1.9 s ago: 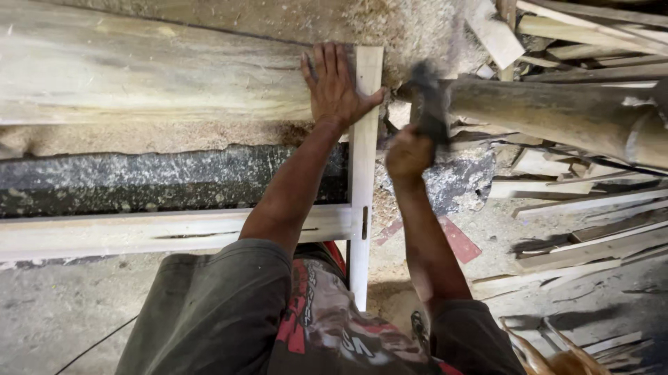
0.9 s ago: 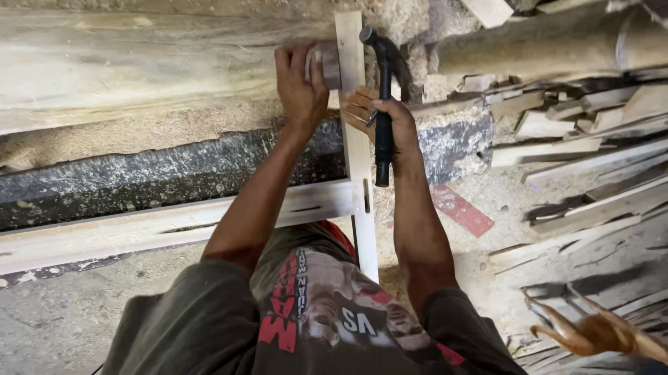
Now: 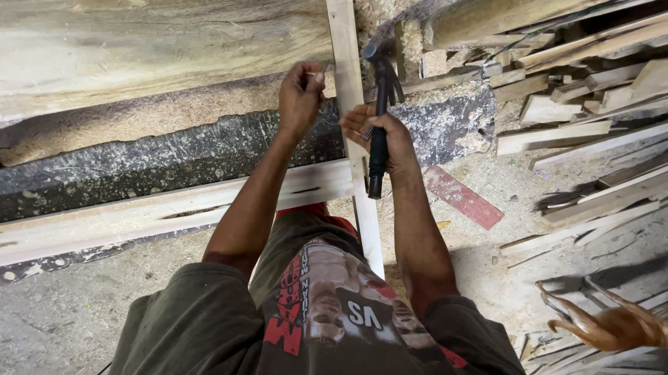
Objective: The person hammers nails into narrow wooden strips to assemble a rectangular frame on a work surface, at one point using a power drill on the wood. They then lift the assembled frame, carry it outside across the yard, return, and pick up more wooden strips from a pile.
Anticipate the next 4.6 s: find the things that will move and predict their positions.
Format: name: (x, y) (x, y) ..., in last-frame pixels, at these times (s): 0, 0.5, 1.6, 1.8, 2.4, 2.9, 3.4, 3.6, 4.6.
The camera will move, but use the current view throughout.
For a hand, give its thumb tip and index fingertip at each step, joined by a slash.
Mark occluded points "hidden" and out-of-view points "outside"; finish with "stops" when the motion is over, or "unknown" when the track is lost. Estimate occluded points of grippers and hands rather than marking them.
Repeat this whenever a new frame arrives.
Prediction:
black claw hammer: (381, 109) (369, 116) (390, 67) (367, 69) (360, 63) (357, 66) (353, 54) (445, 102) (404, 106)
single nail: (325, 70) (337, 36) (345, 51) hidden hidden hidden hidden hidden hidden
left hand: (321, 75)/(321, 72) (335, 35)/(340, 31) (341, 50)/(346, 47) (337, 54)/(341, 48) (348, 76)/(334, 32) (350, 83)/(330, 29) (353, 84)/(326, 26) stops
right hand: (373, 120)/(357, 109) (362, 121)/(361, 139) (389, 104)/(381, 111) (368, 93)/(366, 95) (361, 87)/(364, 92) (362, 88)/(363, 88) (364, 78)/(363, 85) (397, 124)/(389, 118) (399, 130)/(380, 119)

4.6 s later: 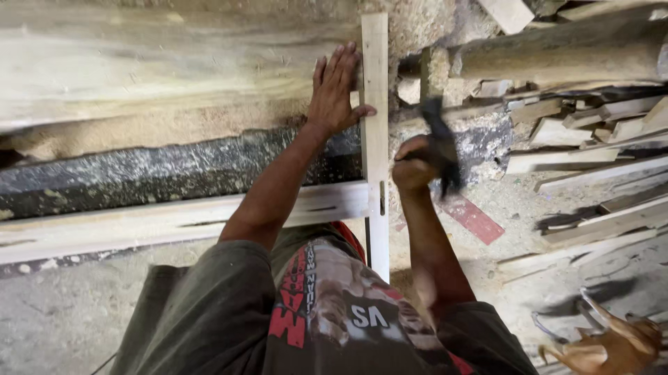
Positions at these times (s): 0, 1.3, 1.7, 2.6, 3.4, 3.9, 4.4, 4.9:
black claw hammer: (435, 151) (445, 242) outside outside outside outside hidden hidden
left hand: (379, 113)/(356, 50) (392, 195)/(398, 184) (412, 345)/(421, 344) outside outside outside (297, 354)/(296, 348) (192, 324)/(193, 315)
right hand: (425, 167)/(405, 152) (434, 232)/(417, 209) (432, 351)/(430, 326) outside outside outside (311, 369)/(310, 355) (207, 333)/(209, 321)

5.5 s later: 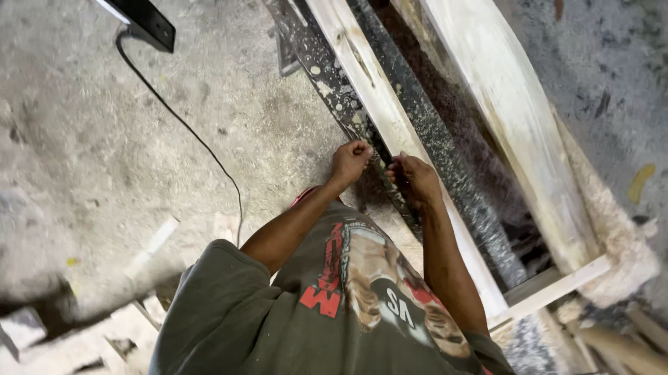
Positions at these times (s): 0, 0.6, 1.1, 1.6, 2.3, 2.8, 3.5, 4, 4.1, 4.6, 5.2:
wooden headboard frame: (485, 115) (485, 115) (439, 70) (441, 79) (400, 151) (345, 211) (330, 215) (347, 219) (348, 218) (352, 203) (352, 203)
left hand: (374, 144)/(374, 145) (430, 108)/(423, 112) (461, 48)/(442, 67) (460, 38)/(441, 57) (395, 101)/(399, 104) (322, 157)/(350, 176) (304, 161)/(312, 174) (335, 246)/(356, 224) (330, 253)/(349, 242) (335, 312)/(344, 307) (321, 348)/(330, 344)
right hand: (404, 151)/(394, 157) (495, 108)/(464, 123) (513, 122)/(495, 125) (518, 129)/(490, 136) (469, 221)/(460, 210) (410, 277)/(406, 257) (355, 267)/(357, 272) (369, 274)/(395, 270) (374, 285)/(379, 278) (341, 326)/(352, 325) (324, 348)/(326, 349)

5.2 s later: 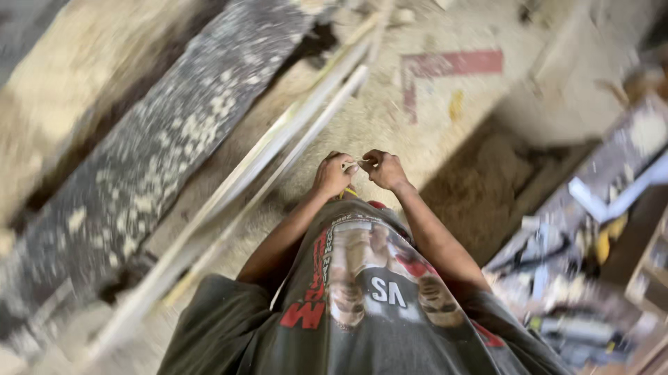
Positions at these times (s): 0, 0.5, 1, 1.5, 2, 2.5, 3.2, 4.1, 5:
wooden headboard frame: (250, 177) (250, 177) (250, 177) (260, 197) (293, 205) (295, 204) (254, 245) (201, 311) outside
left hand: (358, 166)/(352, 157) (257, 195)/(252, 197) (196, 219)/(200, 222) (213, 187)/(218, 194) (237, 193)/(242, 204) (230, 204)/(234, 215) (189, 272)/(197, 273) (120, 356)/(135, 357) outside
right hand: (357, 163)/(364, 158) (253, 181)/(256, 174) (170, 206)/(173, 197) (216, 193)/(231, 190) (230, 182)/(252, 177) (245, 169)/(266, 167) (224, 233)/(244, 232) (135, 315)/(143, 314) outside

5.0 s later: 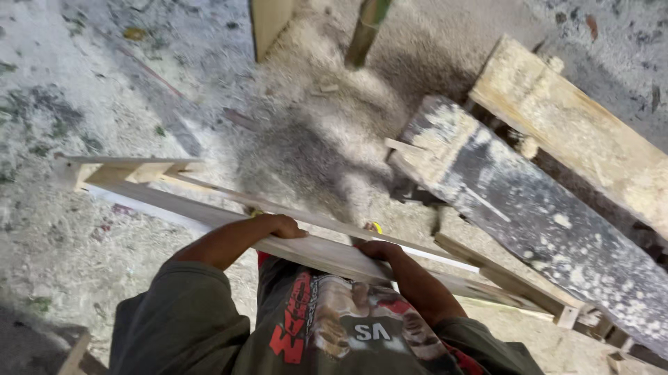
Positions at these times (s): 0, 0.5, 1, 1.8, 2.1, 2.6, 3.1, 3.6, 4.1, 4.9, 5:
wooden headboard frame: (318, 250) (206, 194) (90, 139) outside outside outside outside outside outside outside outside
right hand: (350, 245)/(349, 253) (230, 200)/(235, 211) (115, 142)/(127, 158) outside outside outside outside outside outside outside outside

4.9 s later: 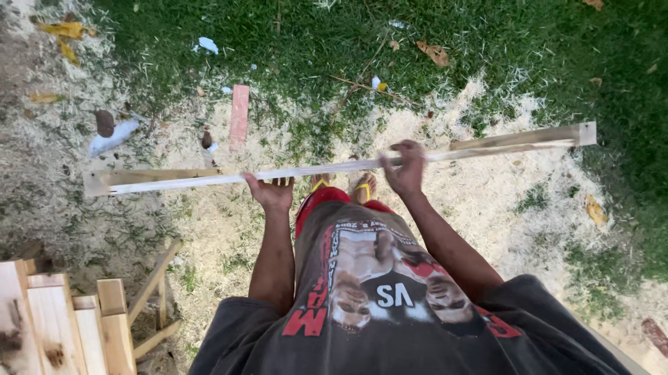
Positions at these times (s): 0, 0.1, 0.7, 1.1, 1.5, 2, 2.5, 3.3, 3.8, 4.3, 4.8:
wooden headboard frame: (339, 167) (339, 165) (346, 158) (345, 159) (362, 157) (399, 155) (445, 156) (463, 163) (485, 154) (540, 145) (540, 145)
left hand: (240, 170)/(259, 164) (247, 162)/(259, 163) (254, 161)/(257, 160) (226, 180)/(258, 169) (221, 172)/(260, 152) (265, 105)/(308, 107) (397, 55)/(410, 80) (442, 54)/(441, 89) (471, 61)/(459, 92) (466, 66)/(445, 94) (450, 137)/(427, 138)
right hand: (382, 157)/(393, 149) (408, 147)/(438, 140) (451, 157)/(416, 154) (429, 148)/(406, 137) (433, 156)/(401, 147) (479, 189)/(433, 168) (488, 245)/(458, 210) (471, 247)/(442, 215) (500, 228)/(467, 206) (499, 216)/(479, 198) (485, 216)/(464, 202)

